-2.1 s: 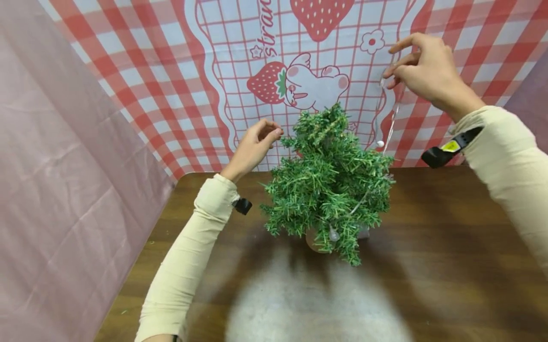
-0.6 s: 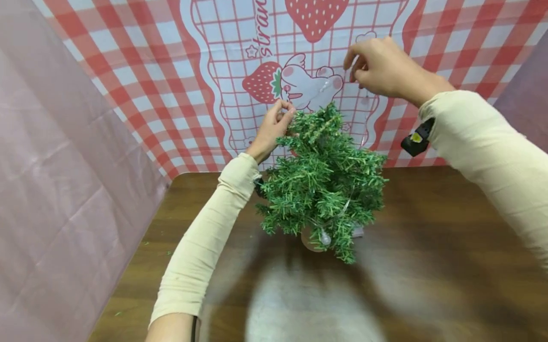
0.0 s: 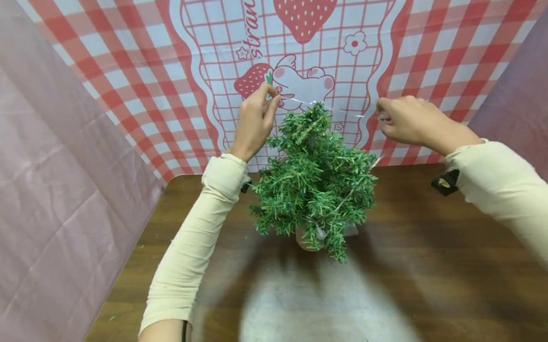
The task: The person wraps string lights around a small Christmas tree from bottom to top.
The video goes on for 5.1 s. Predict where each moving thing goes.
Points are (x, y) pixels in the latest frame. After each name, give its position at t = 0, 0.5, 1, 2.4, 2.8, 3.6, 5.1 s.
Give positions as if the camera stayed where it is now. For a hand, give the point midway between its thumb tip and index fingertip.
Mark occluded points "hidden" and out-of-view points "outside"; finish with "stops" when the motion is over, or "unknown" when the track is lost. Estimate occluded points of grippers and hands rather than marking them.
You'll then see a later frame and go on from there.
string lights with white balls and snowflakes: (330, 108) (387, 195) (373, 197) (269, 164) (268, 172) (258, 169) (240, 207)
left hand: (286, 99) (270, 123) (250, 149) (260, 162) (253, 175) (254, 160) (242, 181)
right hand: (386, 120) (388, 169) (372, 174) unknown

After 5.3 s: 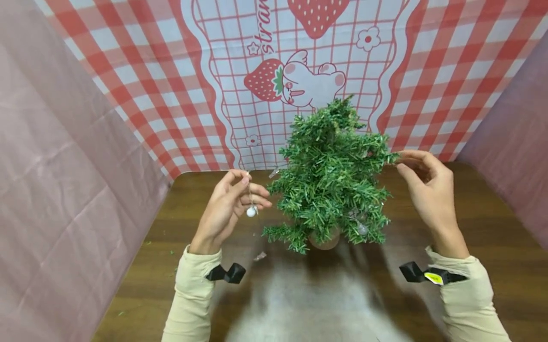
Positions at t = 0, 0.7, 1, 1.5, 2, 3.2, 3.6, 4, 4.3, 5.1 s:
string lights with white balls and snowflakes: (252, 206) (264, 223) (264, 228) (278, 234) (302, 233) (348, 233) (351, 232) (352, 235) (360, 211) (383, 193)
left hand: (255, 178) (277, 193) (281, 193) (298, 212) (301, 217) (311, 217) (308, 223) (309, 230) (309, 222) (301, 212)
right hand: (402, 158) (382, 196) (323, 231) (292, 253) (324, 250) (385, 240) (390, 232) (391, 233) (402, 199) (419, 171)

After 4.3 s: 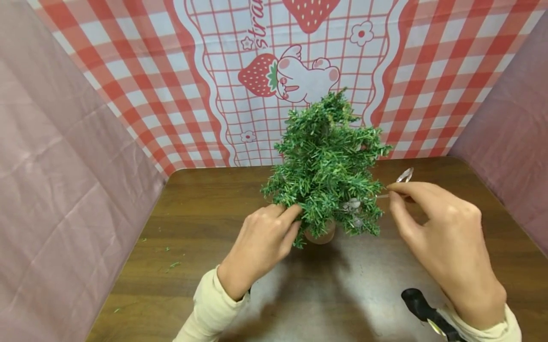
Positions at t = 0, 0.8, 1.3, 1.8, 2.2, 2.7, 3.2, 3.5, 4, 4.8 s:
string lights with white balls and snowflakes: (355, 204) (377, 187) (378, 178) (375, 175) (367, 175) (365, 170) (364, 162) (357, 224) (355, 224) (285, 124)
left hand: (304, 216) (296, 207) (293, 208) (284, 209) (263, 194) (253, 175) (256, 157) (268, 147) (271, 121) (289, 124)
right hand: (395, 192) (411, 164) (422, 155) (420, 146) (404, 141) (395, 128) (369, 115) (354, 110) (322, 108) (313, 114)

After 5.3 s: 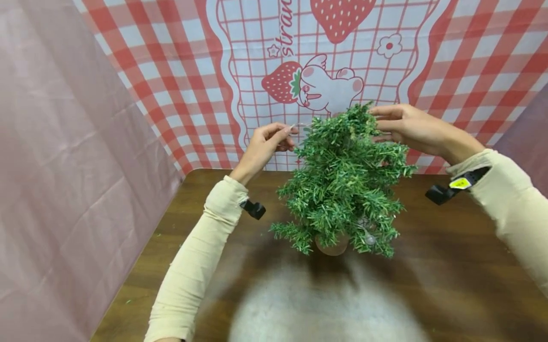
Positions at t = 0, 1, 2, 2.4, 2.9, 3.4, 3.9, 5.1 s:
string lights with white balls and snowflakes: (298, 129) (283, 152) (286, 157) (283, 149) (309, 152) (348, 167) (350, 168) hidden
left hand: (297, 131) (282, 155) (286, 161) (283, 151) (313, 149) (345, 162) (338, 145) unknown
right hand: (372, 116) (411, 146) (356, 184) (353, 184) (365, 179) (347, 159) (352, 161) unknown

